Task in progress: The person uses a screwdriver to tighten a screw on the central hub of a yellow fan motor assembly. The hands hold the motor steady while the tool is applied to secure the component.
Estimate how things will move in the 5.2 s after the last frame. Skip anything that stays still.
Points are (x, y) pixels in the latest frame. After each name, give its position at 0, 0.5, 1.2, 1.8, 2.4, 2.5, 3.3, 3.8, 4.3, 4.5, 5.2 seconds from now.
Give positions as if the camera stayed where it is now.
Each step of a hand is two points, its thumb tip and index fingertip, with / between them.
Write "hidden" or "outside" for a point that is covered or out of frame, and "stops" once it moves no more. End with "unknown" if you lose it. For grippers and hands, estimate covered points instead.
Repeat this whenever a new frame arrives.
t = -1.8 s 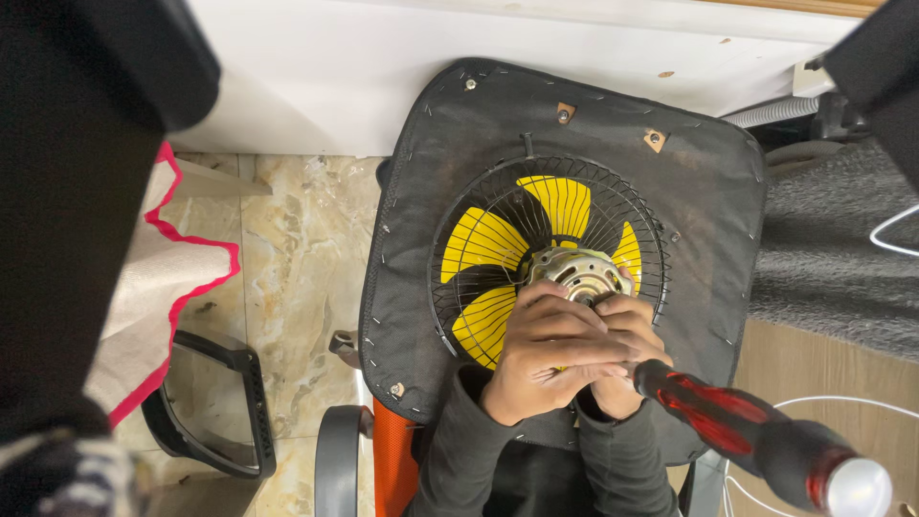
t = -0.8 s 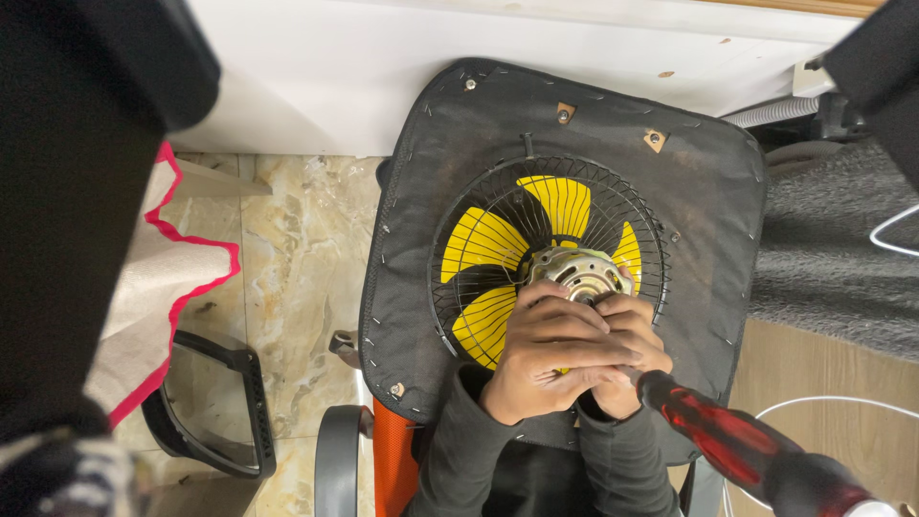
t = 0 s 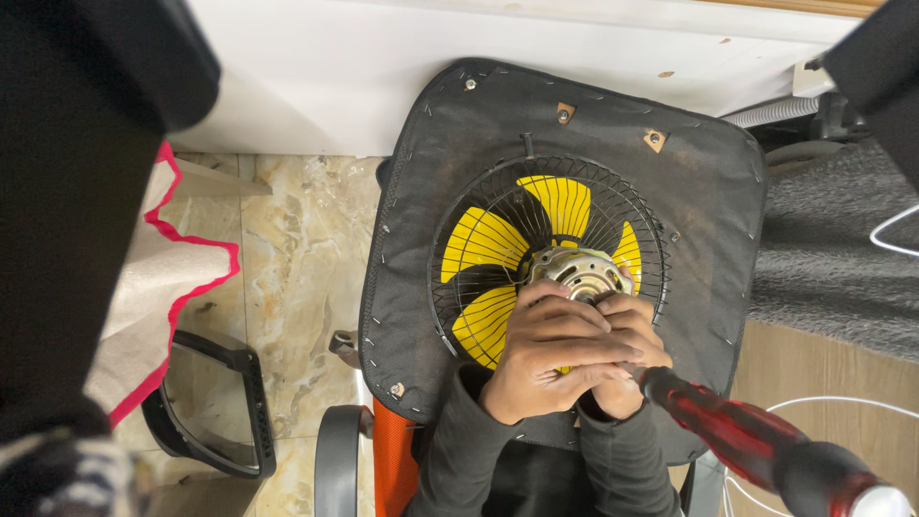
red and black screwdriver: (744, 437) (752, 443) (707, 433) (713, 420) (756, 432) stops

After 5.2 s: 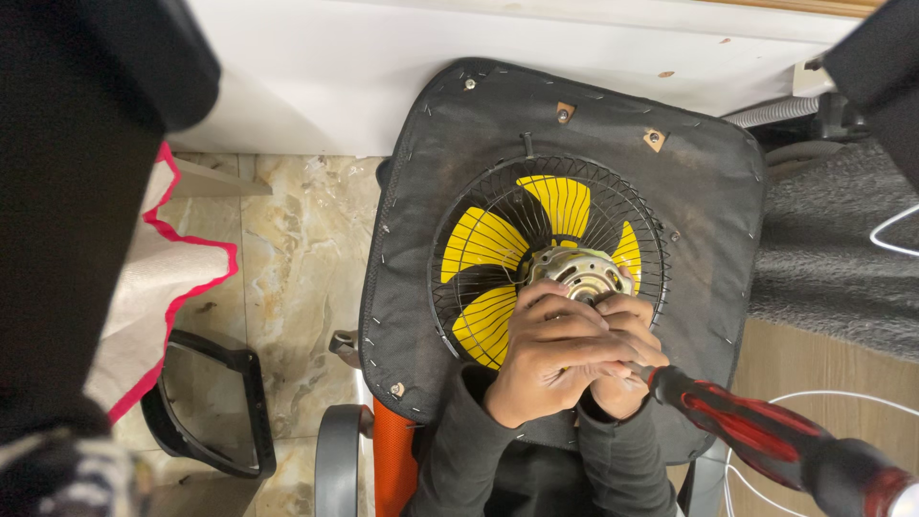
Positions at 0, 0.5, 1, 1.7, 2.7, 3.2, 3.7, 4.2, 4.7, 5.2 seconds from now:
right hand: (587, 345)/(582, 334) (583, 337)/(583, 330) (584, 345)/(582, 335) (579, 335)/(582, 334) (570, 322)/(575, 320) (571, 331)/(575, 325) (574, 342)/(576, 332) (573, 342)/(577, 333) (574, 339)/(577, 329) (570, 333)/(575, 329)

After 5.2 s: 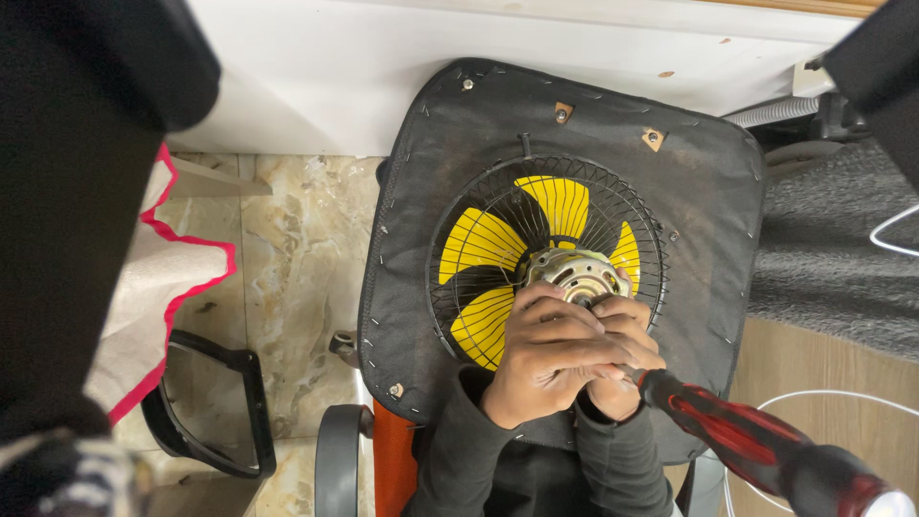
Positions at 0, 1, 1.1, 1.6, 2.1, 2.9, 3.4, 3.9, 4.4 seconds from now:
red and black screwdriver: (738, 437) (738, 436) (738, 435) (742, 434) (728, 437) (720, 427) (749, 438) (712, 440) (685, 423)
left hand: (617, 362)/(628, 359) (615, 361)/(629, 355) (615, 360)/(629, 354) (616, 364)/(628, 359) (606, 366)/(617, 364) (607, 360)/(621, 355) (614, 371)/(624, 360) (616, 380)/(622, 360) (606, 367)/(613, 361)
right hand: (569, 333)/(574, 329) (577, 341)/(576, 327) (571, 334)/(575, 326) (575, 342)/(580, 334) (573, 343)/(577, 341) (575, 349)/(580, 330) (574, 337)/(578, 335) (575, 354)/(582, 342) (567, 348)/(571, 331)

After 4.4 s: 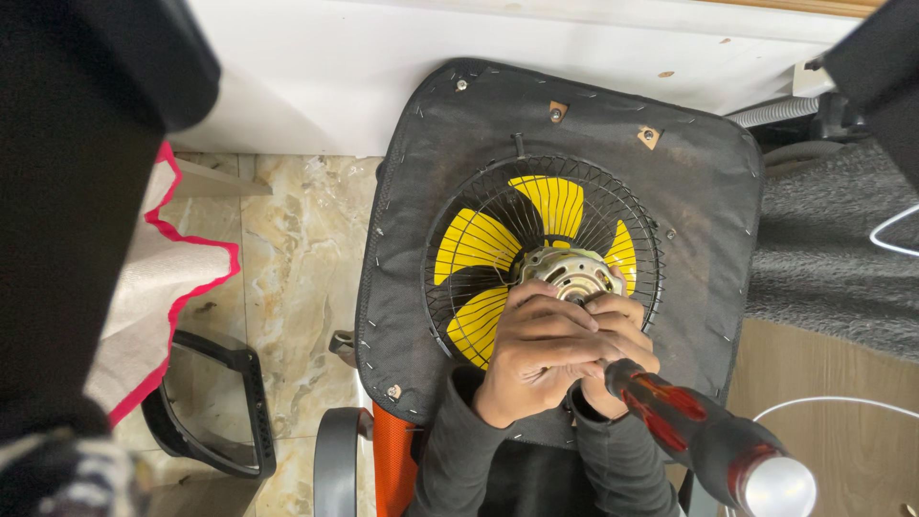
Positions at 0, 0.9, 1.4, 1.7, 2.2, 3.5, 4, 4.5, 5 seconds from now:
red and black screwdriver: (682, 421) (660, 410) (697, 422) (715, 412) (698, 429) (725, 438) (711, 433) (681, 392) (689, 395)

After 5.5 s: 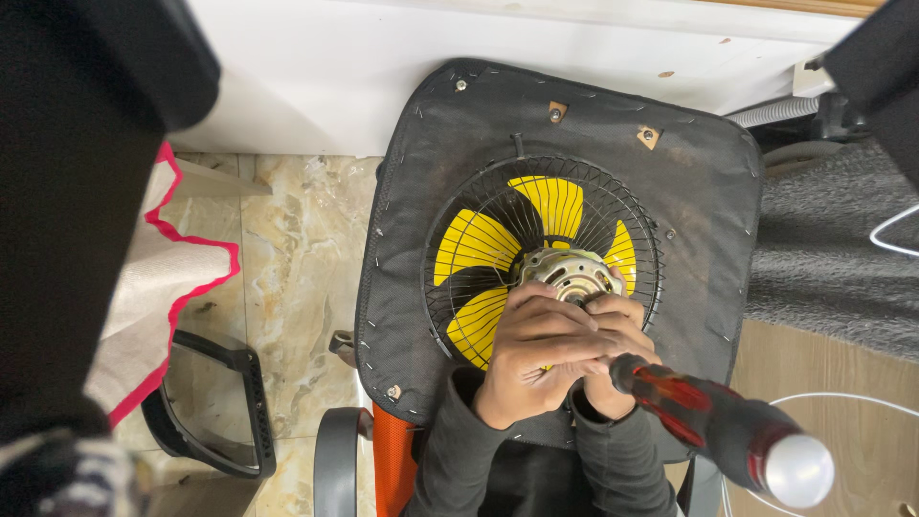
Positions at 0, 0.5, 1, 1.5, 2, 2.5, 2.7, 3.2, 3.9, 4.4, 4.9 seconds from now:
red and black screwdriver: (695, 412) (672, 409) (672, 420) (725, 424) (675, 430) (693, 424) (671, 404) (711, 453) (695, 441) (660, 441) (687, 440)
right hand: (570, 334)/(571, 330) (574, 346)/(575, 331) (572, 357)/(575, 334) (575, 353)/(569, 329) (579, 365)/(572, 333) (578, 358)/(578, 324) (565, 339)/(577, 323) (576, 358)/(573, 337) (571, 358)/(576, 340) (574, 368)/(571, 334) (567, 358)/(573, 337)

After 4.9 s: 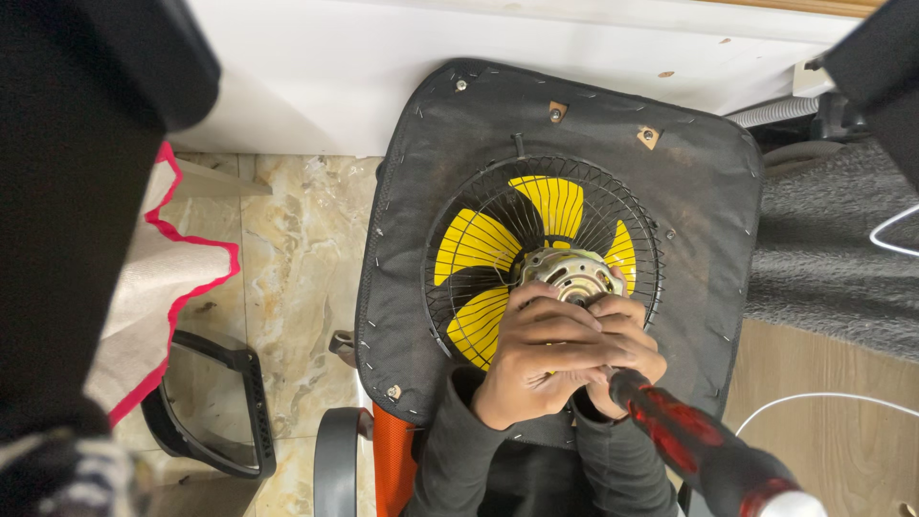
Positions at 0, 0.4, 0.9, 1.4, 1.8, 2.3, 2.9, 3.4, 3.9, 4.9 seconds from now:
red and black screwdriver: (688, 439) (711, 430) (703, 431) (738, 433) (735, 443) (702, 450) (653, 442) (691, 450) (687, 428) (716, 442)
right hand: (568, 358)/(574, 336) (573, 338)/(577, 334) (578, 352)/(580, 337) (575, 345)/(579, 339) (569, 353)/(568, 334) (580, 365)/(577, 342) (581, 365)/(576, 334) (576, 364)/(575, 336) (581, 359)/(582, 330) (579, 356)/(575, 330)

